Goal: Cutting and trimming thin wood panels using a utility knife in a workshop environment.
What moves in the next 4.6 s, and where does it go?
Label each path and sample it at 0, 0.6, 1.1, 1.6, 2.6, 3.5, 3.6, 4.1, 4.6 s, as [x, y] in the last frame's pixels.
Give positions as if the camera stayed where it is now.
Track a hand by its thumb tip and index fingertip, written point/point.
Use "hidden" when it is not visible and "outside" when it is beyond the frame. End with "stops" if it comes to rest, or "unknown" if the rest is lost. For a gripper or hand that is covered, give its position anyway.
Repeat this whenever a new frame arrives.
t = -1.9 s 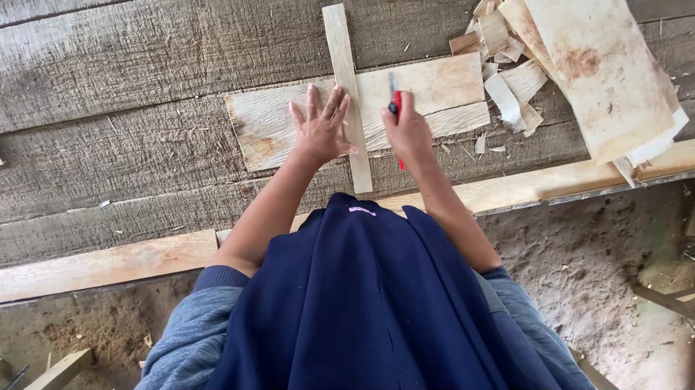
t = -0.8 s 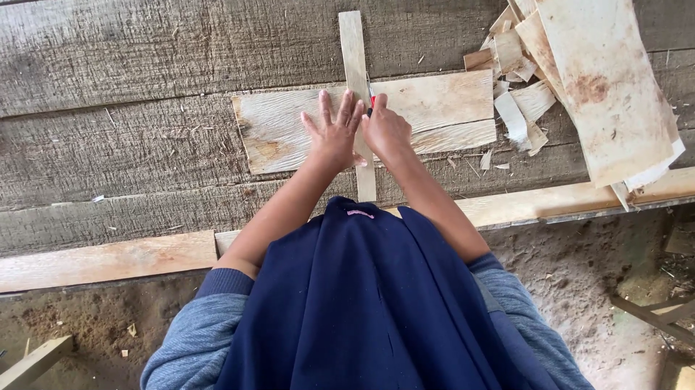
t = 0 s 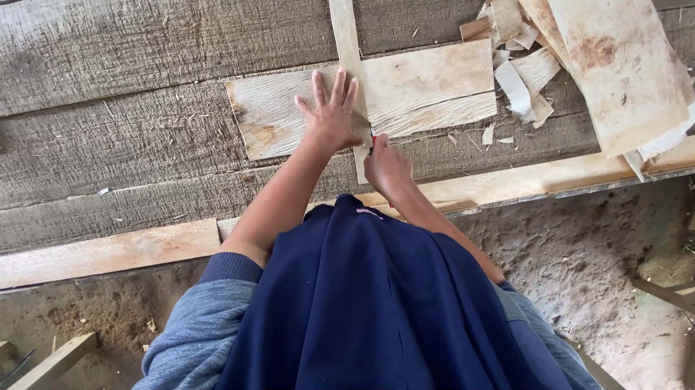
red utility knife: [375, 147] [373, 169] [368, 92] [371, 104] [376, 165] [372, 98] [372, 100] [379, 138] [375, 156]
left hand: [367, 143]/[354, 79] [368, 147]/[352, 79] [357, 143]/[350, 84] [357, 142]/[351, 84] [353, 140]/[352, 78] [360, 143]/[354, 83] [360, 143]/[353, 82] [355, 137]/[355, 79] [351, 136]/[357, 77]
right hand: [375, 157]/[382, 153] [368, 182]/[381, 168] [358, 100]/[373, 94] [359, 107]/[372, 97] [372, 178]/[384, 170] [358, 89]/[372, 82] [359, 92]/[373, 85] [368, 133]/[381, 130] [369, 160]/[382, 157]

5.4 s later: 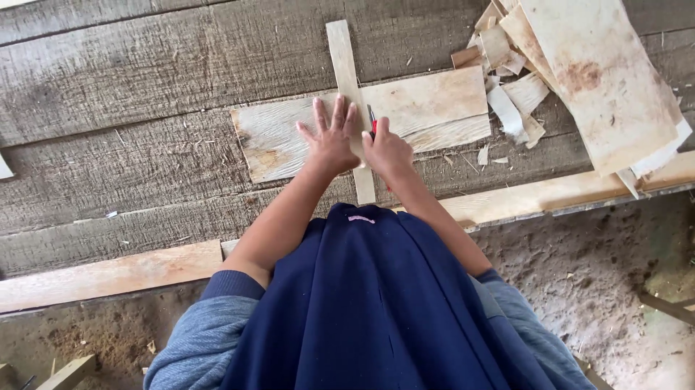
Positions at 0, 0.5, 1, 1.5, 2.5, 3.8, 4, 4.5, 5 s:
red utility knife: [375, 130] [368, 120] [372, 155] [371, 172] [398, 174] [398, 174] [394, 171] [383, 152] [391, 111]
long wooden straightedge strip: [352, 113] [352, 113] [352, 113] [352, 113] [352, 113] [352, 113] [352, 113] [363, 100] [402, 39]
thin wood panel with brown stain: [295, 138] [295, 138] [295, 138] [295, 138] [295, 138] [295, 138] [295, 138] [295, 138] [306, 117]
thin wood panel with long split: [427, 112] [427, 112] [427, 112] [427, 112] [423, 110] [440, 106] stops
left hand: [350, 160]/[351, 105] [354, 163]/[348, 106] [349, 159]/[346, 104] [349, 153]/[355, 101] [352, 157]/[351, 98] [354, 157]/[348, 97] [355, 157]/[349, 98] [354, 132]/[339, 93] [356, 138]/[344, 106]
right hand: [365, 134]/[379, 132] [353, 114]/[367, 108] [362, 154]/[376, 148] [364, 178]/[377, 175] [432, 129]/[447, 120] [418, 126]/[425, 123] [394, 178]/[397, 163] [371, 165]/[381, 146] [378, 114]/[384, 109]

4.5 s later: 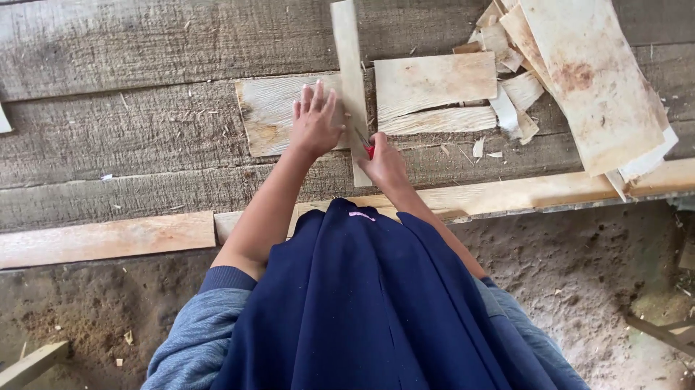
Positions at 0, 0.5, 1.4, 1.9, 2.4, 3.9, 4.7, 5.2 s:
red utility knife: [371, 149] [381, 110] [364, 121] [357, 149] [388, 144] [347, 185] stops
long wooden straightedge strip: [353, 93] [392, 35] [379, 60] [379, 60] [379, 60] [326, 113] [324, 106] [320, 105]
thin wood panel with brown stain: [296, 115] [295, 104] [321, 26] [283, 105] [280, 122] [271, 132] stops
left hand: [344, 128]/[332, 91] [346, 134]/[337, 102] [303, 105]/[283, 92] [238, 88]/[245, 88] [320, 155]/[324, 108] [322, 140]/[328, 114] [333, 147]/[328, 112] [330, 146]/[327, 112]
right hand: [359, 162]/[371, 145] [369, 113]/[375, 110] [353, 104]/[364, 102] [347, 138]/[353, 134] [382, 141]/[390, 131] [331, 178]/[347, 145] stops

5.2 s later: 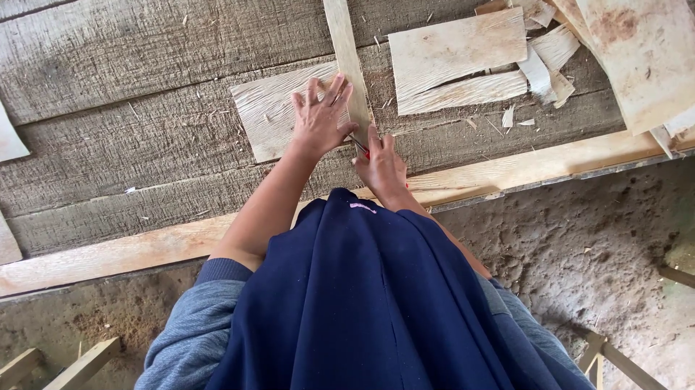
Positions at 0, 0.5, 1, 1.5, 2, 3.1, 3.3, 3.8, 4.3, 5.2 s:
red utility knife: [375, 160] [397, 122] [377, 102] [365, 89] [370, 100] [379, 165] [375, 118] [364, 104] [371, 138] [377, 173]
long wooden straightedge strip: [352, 78] [343, 77] [339, 85] stops
left hand: [356, 123]/[350, 87] [355, 132]/[347, 82] [354, 135]/[346, 83] [354, 137]/[346, 83] [354, 135]/[347, 83] [356, 141]/[344, 87] [353, 144]/[344, 91] [352, 146]/[343, 93] [352, 147]/[344, 93] [358, 151]/[348, 94]
right hand: [358, 159]/[372, 125] [382, 123]/[388, 105] [372, 100]/[379, 83] [361, 92]/[367, 69] [367, 106]/[374, 84] [384, 177]/[387, 167] [377, 129]/[380, 118] [362, 107]/[368, 87] [374, 148]/[377, 134] [381, 189]/[385, 176]

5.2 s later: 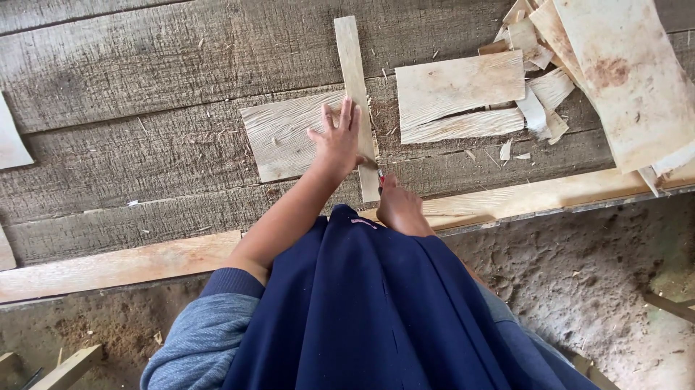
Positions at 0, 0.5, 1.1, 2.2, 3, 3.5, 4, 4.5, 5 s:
red utility knife: [382, 186] [371, 108] [373, 121] [378, 169] [424, 153] [434, 165] stops
long wooden straightedge strip: [357, 108] [357, 108] [357, 108] [357, 108] [357, 108] [443, 75] [443, 65] stops
thin wood panel with brown stain: [305, 135] [305, 135] [305, 135] [305, 135] [305, 135] [311, 134] [300, 145] stops
left hand: [365, 164]/[359, 108] [361, 160]/[356, 105] [361, 158]/[356, 102] [359, 158]/[356, 105] [371, 155]/[361, 101] [340, 122]/[329, 87] [329, 99]/[325, 97] [338, 96]/[330, 103] [336, 94]/[331, 97]
right hand: [386, 202]/[389, 190] [371, 117]/[379, 104] [372, 121]/[379, 105] [386, 183]/[387, 171] [388, 150]/[400, 139] [397, 147]/[405, 142] [371, 152]/[373, 156] [373, 145]/[381, 151] [390, 145]/[396, 140]

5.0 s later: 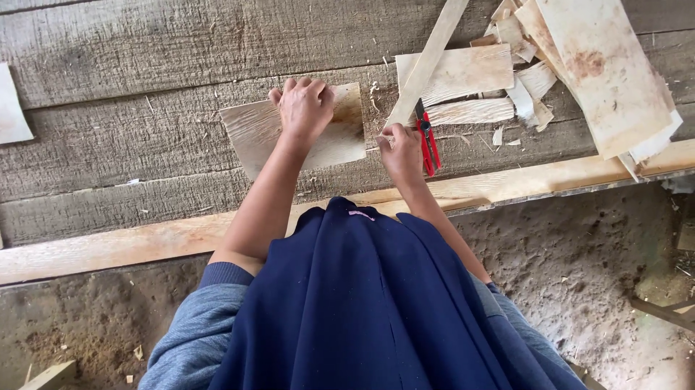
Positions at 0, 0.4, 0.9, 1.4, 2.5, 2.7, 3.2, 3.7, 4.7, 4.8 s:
red utility knife: [427, 139] [425, 137] [395, 140] [396, 157] [396, 157] [396, 157] [396, 157] [396, 157] [395, 126] [376, 111]
long wooden straightedge strip: [428, 60] [428, 60] [392, 40] [357, 46] stops
thin wood panel with long split: [455, 86] [455, 86] [455, 86] [426, 86] [431, 81] [436, 81] [447, 84] [448, 85] [297, 70] [263, 86]
left hand: [327, 92]/[322, 96] [375, 127]/[374, 112] [366, 117]/[365, 112] [365, 112]/[369, 94] [379, 110]/[368, 92] [375, 121]/[365, 95] [381, 126]/[373, 99] [399, 128]/[381, 107] [294, 113]/[278, 95] [269, 121]/[253, 99]
right hand: [378, 142]/[384, 137] [416, 146]/[427, 125] [395, 142]/[390, 128] [433, 133]/[423, 116] [427, 127]/[441, 128] [430, 129]/[444, 128] [429, 131]/[447, 129] [422, 131]/[430, 130] [384, 122]/[403, 110] [369, 111]/[397, 93]

